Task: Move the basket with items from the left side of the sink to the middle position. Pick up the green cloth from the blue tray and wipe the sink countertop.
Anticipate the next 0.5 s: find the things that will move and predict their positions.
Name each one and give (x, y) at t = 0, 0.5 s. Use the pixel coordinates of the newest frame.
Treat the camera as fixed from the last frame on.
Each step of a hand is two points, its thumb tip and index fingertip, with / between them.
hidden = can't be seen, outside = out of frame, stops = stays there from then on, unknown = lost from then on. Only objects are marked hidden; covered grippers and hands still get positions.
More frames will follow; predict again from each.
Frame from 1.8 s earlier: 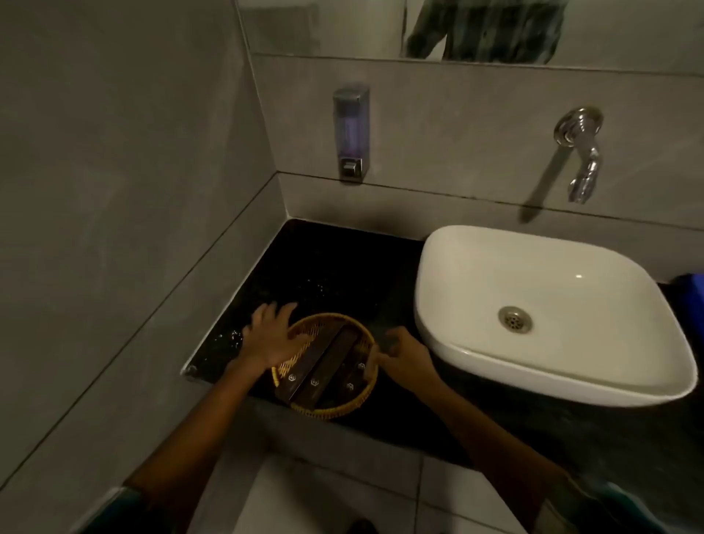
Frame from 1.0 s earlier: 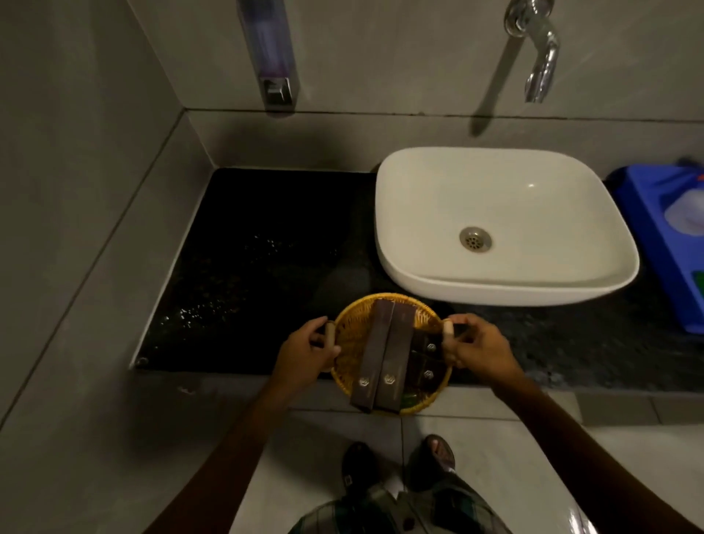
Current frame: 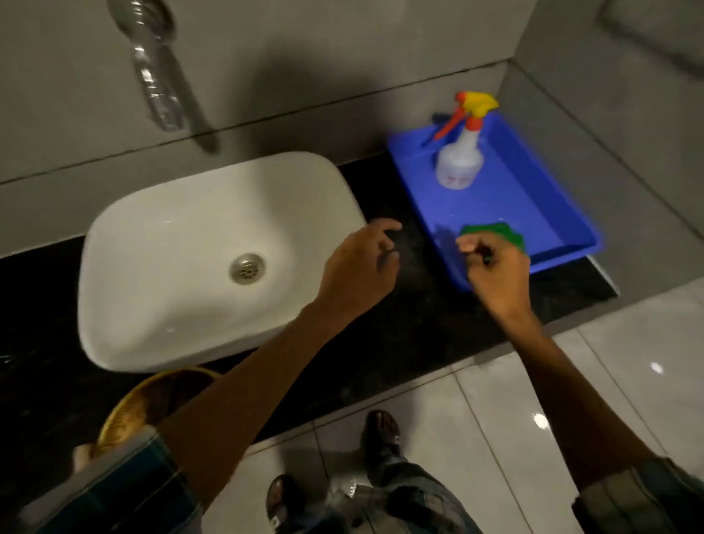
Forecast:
folded green cloth: (495, 236) (481, 244)
left hand: (395, 256)/(397, 224) (477, 278)/(488, 258)
right hand: (475, 261)/(459, 248) (485, 256)/(519, 234)

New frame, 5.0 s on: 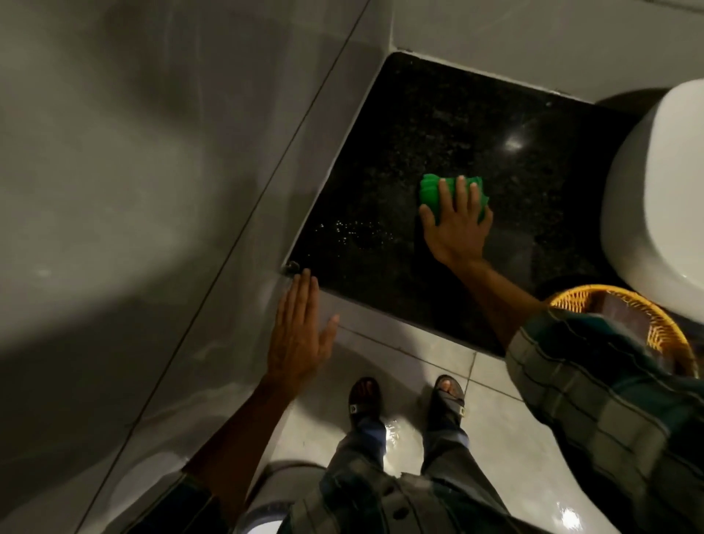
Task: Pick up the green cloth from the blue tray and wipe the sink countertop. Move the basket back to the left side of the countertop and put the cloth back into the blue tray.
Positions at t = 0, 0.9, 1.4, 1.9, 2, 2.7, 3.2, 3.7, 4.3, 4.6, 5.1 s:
yellow wicker basket with toiletries: (621, 319) (621, 319) (621, 319) (621, 319) (621, 319) (621, 319) (621, 319) (592, 343) (440, 259) (446, 257) (446, 257)
folded green cloth: (452, 197) (462, 283) (544, 203) (441, 265) (442, 263) (493, 173) (494, 173) (494, 173) (494, 173) (495, 166) (562, 134)
left hand: (335, 316)/(309, 278) (390, 247)/(381, 211) (403, 240)/(395, 211) (407, 236)/(393, 243) (422, 254)/(395, 279) (478, 203)/(472, 188) (610, 330)/(561, 301) (511, 296)/(516, 268) (402, 215)/(386, 186) (483, 159)/(450, 169) (568, 131)/(553, 119)
right hand: (424, 212)/(441, 187) (434, 295)/(458, 266) (512, 203)/(539, 194) (445, 274)/(475, 257) (445, 275)/(479, 272) (511, 217)/(514, 200) (683, 337)/(672, 329) (654, 343)/(675, 332) (507, 241)/(528, 228) (512, 193)/(514, 190) (571, 152)/(572, 169)

